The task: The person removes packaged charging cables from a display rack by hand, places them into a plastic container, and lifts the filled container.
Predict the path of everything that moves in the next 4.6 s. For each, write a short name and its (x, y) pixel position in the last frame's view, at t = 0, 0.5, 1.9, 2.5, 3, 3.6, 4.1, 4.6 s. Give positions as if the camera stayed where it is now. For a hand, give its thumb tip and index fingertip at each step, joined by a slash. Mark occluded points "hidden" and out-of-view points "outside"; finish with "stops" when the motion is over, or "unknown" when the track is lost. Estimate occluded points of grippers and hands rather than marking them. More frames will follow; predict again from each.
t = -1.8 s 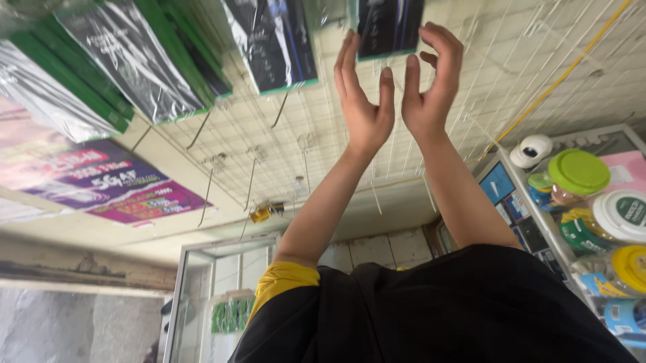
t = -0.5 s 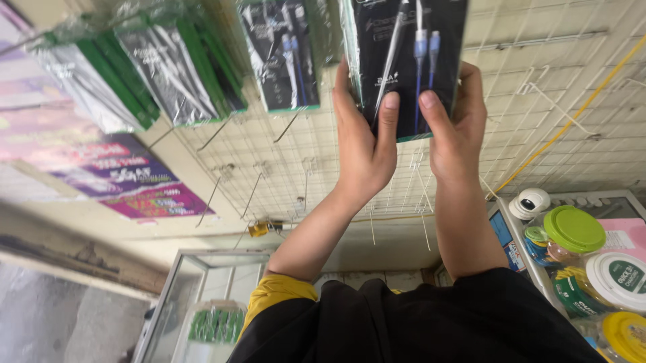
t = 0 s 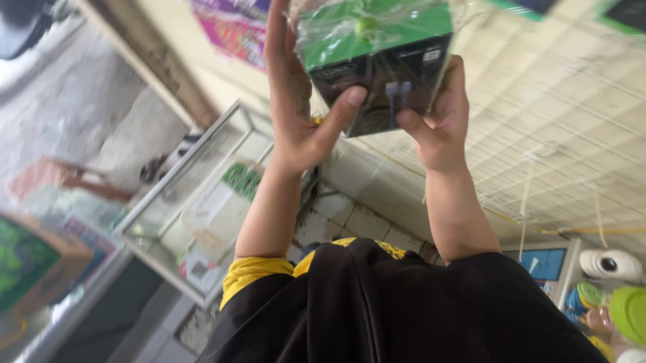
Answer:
bundle of black-and-green cable packs: (376, 66) (184, 176) (200, 207) stops
bundle of black-and-green cable packs: hidden hidden hidden hidden hidden hidden (543, 51) outside
left hand: (356, 87)/(266, 15) (226, 173)/(184, 157) (225, 219)/(210, 208) (233, 212)/(212, 217) (227, 205)/(208, 202) (275, 183)/(265, 170) (441, 142)/(444, 121) outside
right hand: (405, 112)/(427, 68) (232, 180)/(217, 118) (233, 202)/(221, 195) (237, 203)/(219, 192) (234, 201)/(225, 184) (283, 187)/(285, 167) (476, 147)/(503, 133) outside

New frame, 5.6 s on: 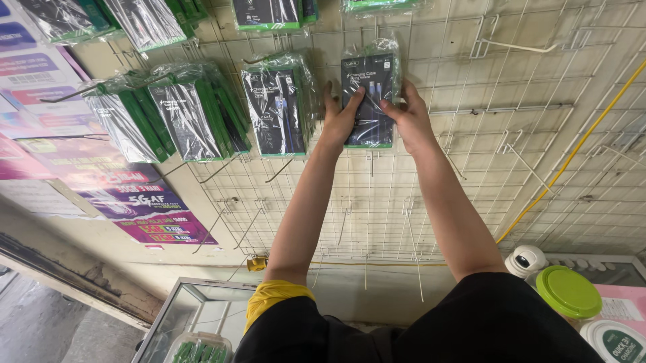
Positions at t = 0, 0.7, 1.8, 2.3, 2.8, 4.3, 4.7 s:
bundle of black-and-green cable packs: (369, 96) (370, 104) (366, 115) (369, 129) (339, 189) outside (211, 361)
left hand: (360, 91)/(335, 85) (370, 94)/(365, 90) (358, 101)/(358, 102) (358, 119)/(352, 114) (330, 189)/(317, 162) outside/(196, 362) outside
right hand: (382, 102)/(393, 74) (384, 110)/(393, 71) (386, 110)/(398, 82) (385, 134)/(418, 77) (353, 200)/(385, 144) outside/(211, 362) (231, 361)/(214, 357)

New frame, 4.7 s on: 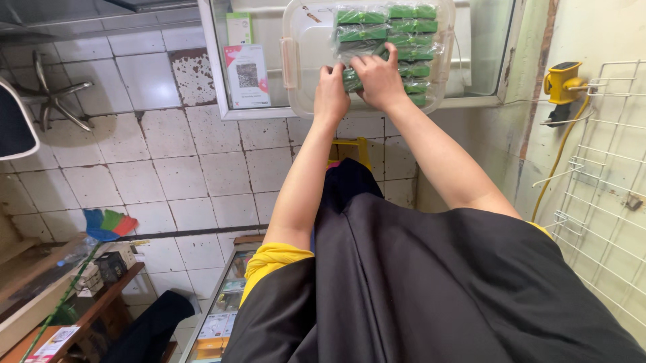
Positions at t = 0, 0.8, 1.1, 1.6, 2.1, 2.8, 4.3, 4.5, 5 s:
bundle of black-and-green cable packs: (355, 73) (353, 60) (353, 61) stops
left hand: (339, 91)/(343, 66) (350, 77)/(329, 47) (350, 82)/(324, 47) (366, 78)/(375, 21) (626, 200)/outside unknown
right hand: (362, 91)/(355, 66) (364, 75)/(362, 44) (364, 80)/(364, 45) (397, 77)/(412, 41) outside unknown

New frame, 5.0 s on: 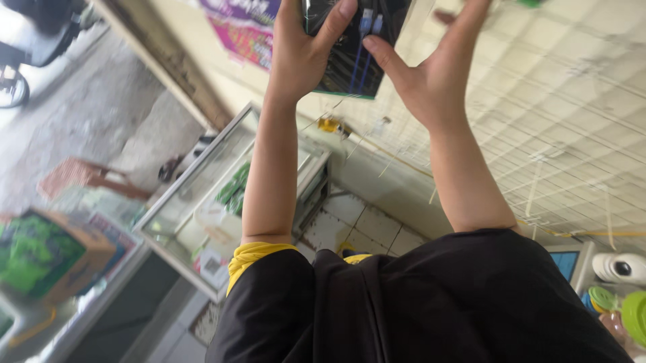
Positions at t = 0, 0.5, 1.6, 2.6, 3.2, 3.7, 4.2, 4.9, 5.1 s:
bundle of black-and-green cable packs: (355, 42) (246, 144) (249, 206) (242, 199) (240, 202) (239, 212) stops
left hand: (348, 1)/outside (249, 133)/(223, 121) (255, 221)/(247, 207) (257, 208)/(239, 207) (265, 207)/(236, 208) (268, 210)/(236, 209) (260, 193)/(244, 183) (333, 87)/(327, 62) (382, 57)/(382, 27)

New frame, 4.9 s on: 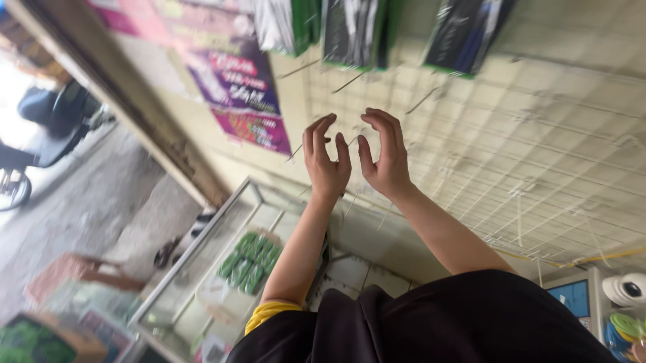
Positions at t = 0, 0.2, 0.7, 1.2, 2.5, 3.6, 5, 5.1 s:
bundle of black-and-green cable packs: (464, 35) (464, 35) outside outside (375, 32) (259, 268) stops
left hand: (339, 135)/(333, 115) (378, 106)/(375, 83) outside outside (355, 64)/(309, 18) (274, 264)/(253, 254) (281, 279)/(258, 268) (280, 280)/(259, 268)
right hand: (362, 138)/(365, 117) (394, 109)/(399, 87) outside outside (376, 84)/(426, 40) (281, 257)/(266, 240) (284, 265)/(271, 258) (286, 265)/(270, 262)

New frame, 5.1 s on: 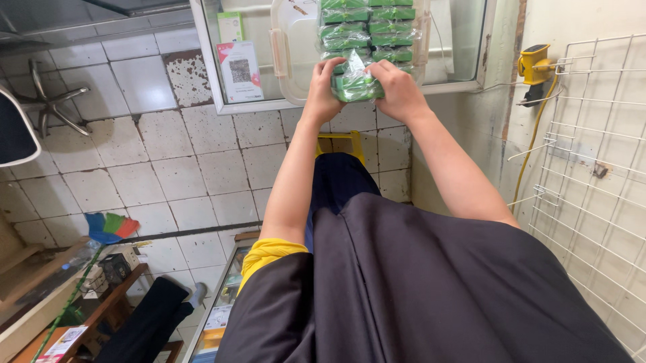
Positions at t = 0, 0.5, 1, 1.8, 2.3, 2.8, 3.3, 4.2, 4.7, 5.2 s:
left hand: (350, 99)/(344, 59) (346, 99)/(344, 74) (357, 104)/(343, 70) (346, 102)/(334, 63) (345, 99)/(329, 69) (368, 112)/(361, 87) (563, 134)/(619, 114) unknown
right hand: (377, 96)/(367, 71) (370, 100)/(357, 75) (366, 106)/(361, 75) (353, 98)/(366, 67) (347, 103)/(363, 69) (376, 114)/(407, 83) (598, 207)/outside unknown

